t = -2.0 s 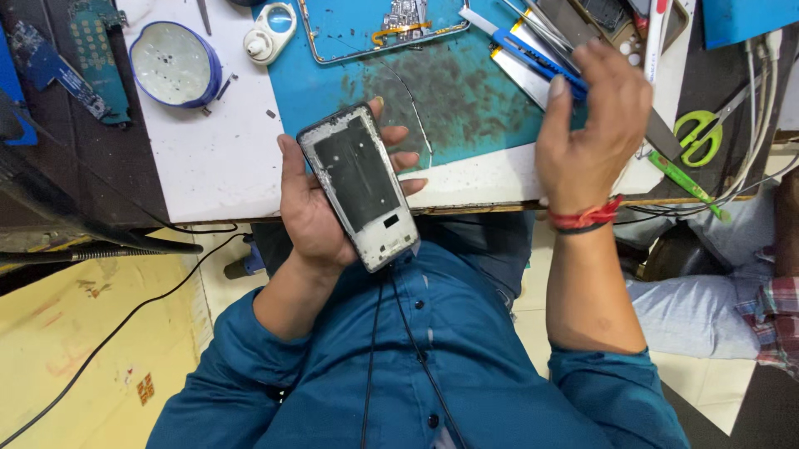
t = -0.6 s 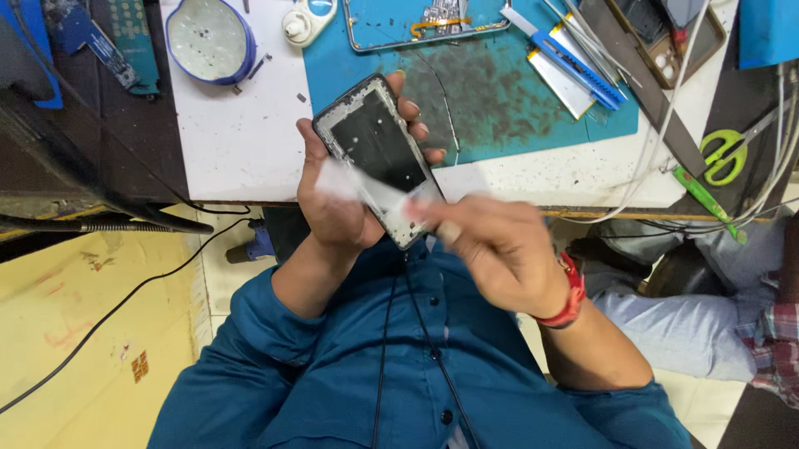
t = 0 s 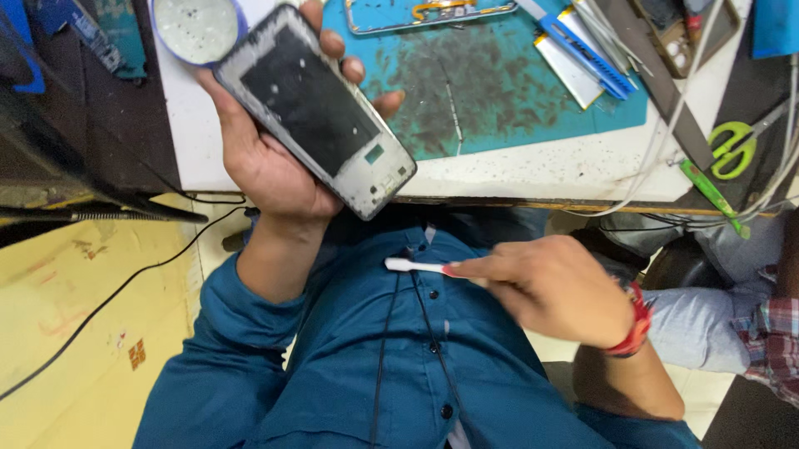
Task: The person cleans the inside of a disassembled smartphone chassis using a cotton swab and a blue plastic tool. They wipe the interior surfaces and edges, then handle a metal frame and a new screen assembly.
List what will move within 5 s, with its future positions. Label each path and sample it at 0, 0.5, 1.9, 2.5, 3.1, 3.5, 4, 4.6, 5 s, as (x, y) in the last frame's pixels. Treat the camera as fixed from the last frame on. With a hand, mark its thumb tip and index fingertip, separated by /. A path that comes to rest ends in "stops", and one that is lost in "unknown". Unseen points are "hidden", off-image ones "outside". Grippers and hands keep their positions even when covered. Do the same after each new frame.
smartphone chassis with black panel: (315, 110) (303, 104) (313, 117) (291, 110) (314, 119) (322, 120) (392, 169) (403, 180) (406, 187)
white and red toothbrush: (452, 269) (461, 197) (459, 192) (481, 204) (449, 225) (498, 178) (456, 151) (477, 151) (502, 137)
left hand: (204, 78)/(310, 37) (187, 87)/(290, 28) (175, 110)/(302, 55) (150, 114)/(269, 46) (180, 109)/(298, 50) (189, 97)/(311, 52) (301, 130)/(411, 98) (315, 122)/(423, 92) (325, 116)/(443, 109)
right hand: (491, 279)/(456, 260) (473, 230)/(451, 204) (470, 219)/(455, 193) (497, 233)/(479, 208) (475, 248)/(449, 224) (507, 210)/(498, 186) (471, 185)/(466, 156) (483, 183)/(477, 152) (512, 167)/(514, 137)

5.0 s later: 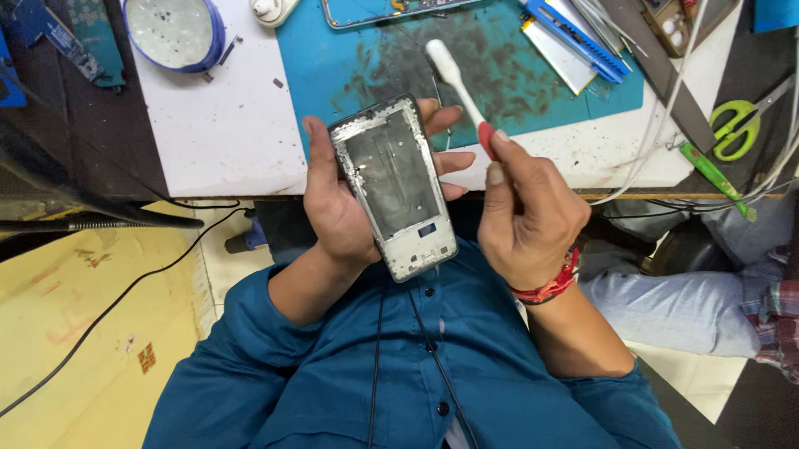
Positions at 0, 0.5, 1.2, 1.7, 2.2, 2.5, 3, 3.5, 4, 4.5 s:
smartphone chassis with black panel: (393, 188) (397, 188) (396, 179) (389, 175) (323, 124) (316, 120) (311, 119) (377, 146) (372, 148) (344, 103)
white and red toothbrush: (486, 133) (487, 151) (406, 208) (405, 207) (480, 236) (436, 248) (430, 245) (410, 213) (414, 219) (702, 57)
left hand: (307, 121)/(427, 107) (310, 124)/(433, 113) (298, 133)/(417, 106) (294, 126)/(408, 99) (199, 97)/(322, 57) (182, 101)/(306, 58) (170, 108)/(288, 50) (259, 127)/(375, 75) (247, 124)/(360, 73) (239, 162)/(268, 27)
right hand: (500, 163)/(500, 133) (501, 178)/(504, 149) (442, 227)/(417, 199) (436, 237)/(409, 205) (513, 251)/(494, 230) (478, 257)/(460, 240) (473, 252)/(457, 239) (434, 239)/(416, 213) (435, 241)/(416, 216) (661, 96)/(694, 67)

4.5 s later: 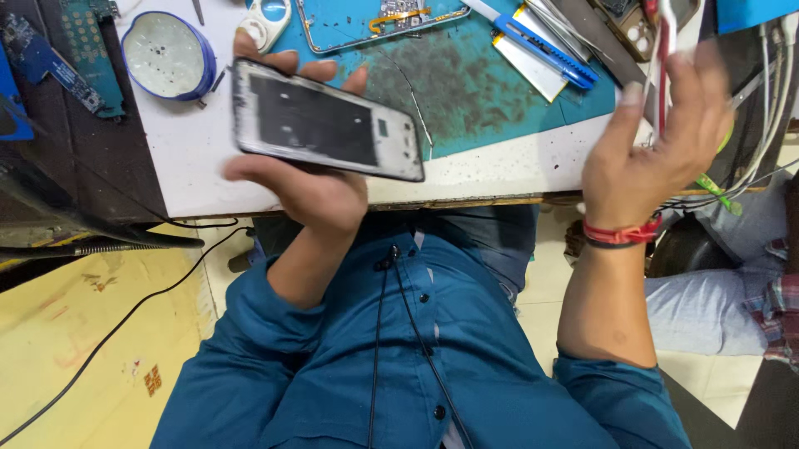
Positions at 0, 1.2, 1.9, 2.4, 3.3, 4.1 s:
smartphone chassis with black panel: (327, 121) (366, 171) (364, 168) (363, 167) (368, 170) (369, 172)
white and red toothbrush: (663, 62) (642, 34) stops
blue utility knife: (534, 44) (540, 43) (542, 116) (480, 134) (502, 129) (495, 135)
left hand: (228, 181)/(253, 55) (409, 212)/(327, 149) (406, 209)/(322, 146) (405, 206)/(324, 148) (412, 208)/(333, 163) (413, 209)/(336, 166)
right hand: (635, 100)/(664, 71) (577, 80)/(576, 79) (500, 93)/(503, 85) (436, 115)/(441, 103) (436, 106)/(440, 92) (440, 108)/(438, 95)

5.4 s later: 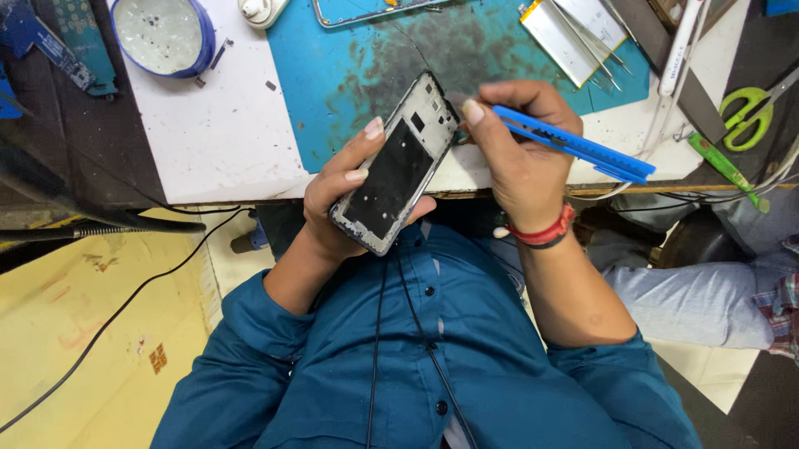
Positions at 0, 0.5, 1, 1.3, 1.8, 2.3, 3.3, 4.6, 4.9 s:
smartphone chassis with black panel: (395, 163) (377, 155) (376, 160) (375, 160) (374, 159) (375, 159) (376, 159) (382, 165) (369, 158)
blue utility knife: (559, 140) (526, 125) (448, 125) (419, 123) (418, 124) (420, 131) (483, 143) (629, 102) (546, 42)
left hand: (428, 209)/(361, 174) (417, 205)/(331, 128) (401, 214)/(324, 94) (396, 216)/(321, 93) (396, 215)/(321, 93) (399, 216)/(322, 94) (403, 210)/(326, 98) (409, 215)/(340, 117) (382, 220)/(312, 77)
right hand: (475, 108)/(486, 95) (438, 105)/(443, 87) (363, 133)/(357, 116) (351, 138)/(341, 119) (347, 138)/(339, 122) (348, 141)/(339, 126) (408, 122)/(403, 117) (512, 109)/(514, 109) (570, 27)/(606, 11)

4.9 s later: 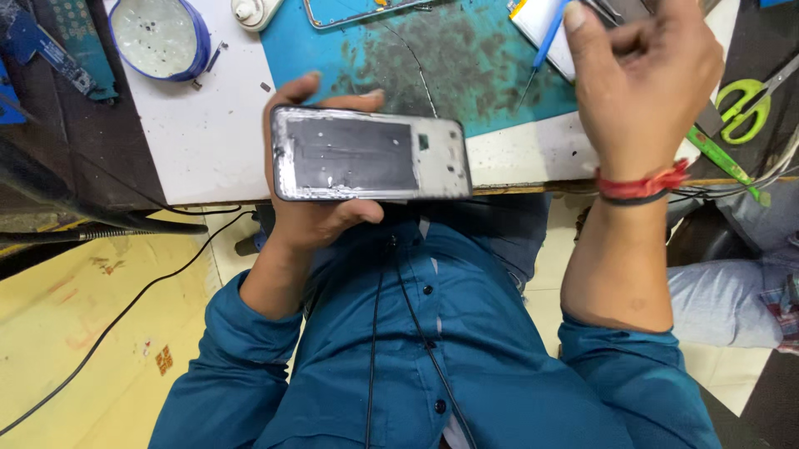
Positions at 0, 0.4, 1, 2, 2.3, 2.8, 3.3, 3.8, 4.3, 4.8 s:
smartphone chassis with black panel: (371, 155) (414, 191) (388, 175) (312, 105) (321, 109) (323, 107) (397, 76) (408, 98) (419, 102) (419, 102)
blue utility knife: (549, 35) (540, 21) stops
hollow metal phone frame: (375, 5) (375, 5) (375, 5) (375, 5) (375, 5) (375, 5) (375, 5) (375, 5) (380, 24) (385, 42)
left hand: (384, 218)/(313, 74) (392, 225)/(407, 109) (371, 222)/(390, 91) (196, 112)/(303, 41) (198, 117)/(320, 44) (201, 115)/(325, 45) (332, 112)/(347, 62) (267, 98)/(254, 54) unknown
right hand: (574, 20)/(611, 2) (401, 101)/(465, 8) (444, 169)/(489, 99) (409, 298)/(402, 270) (450, 187)/(456, 156) (410, 229)/(411, 194) (477, 159)/(478, 153) (499, 144)/(500, 129) (556, 129)/(569, 112) (544, 140)/(559, 126)

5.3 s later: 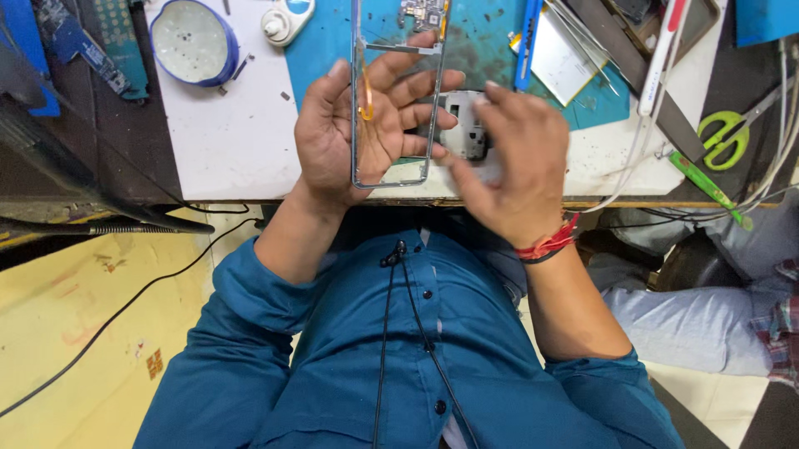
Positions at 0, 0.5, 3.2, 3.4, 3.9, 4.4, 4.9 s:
smartphone chassis with black panel: (424, 125) (416, 74) (422, 70) stops
hollow metal phone frame: (399, 81) (389, 89) (373, 106) (353, 93) (329, 91) (322, 87) (322, 97)
left hand: (335, 58)/(429, 44) (313, 62)/(426, 62) (305, 82)/(408, 94) (291, 81)/(391, 77) (264, 100)/(356, 55) (259, 102)/(347, 52) (252, 110)/(348, 69)
right hand: (451, 156)/(481, 101) (442, 120)/(459, 49) outside/(479, 3) (436, 84)/(443, 76) (404, 160)/(406, 169) (397, 164)/(402, 164) (498, 233)/(507, 224)

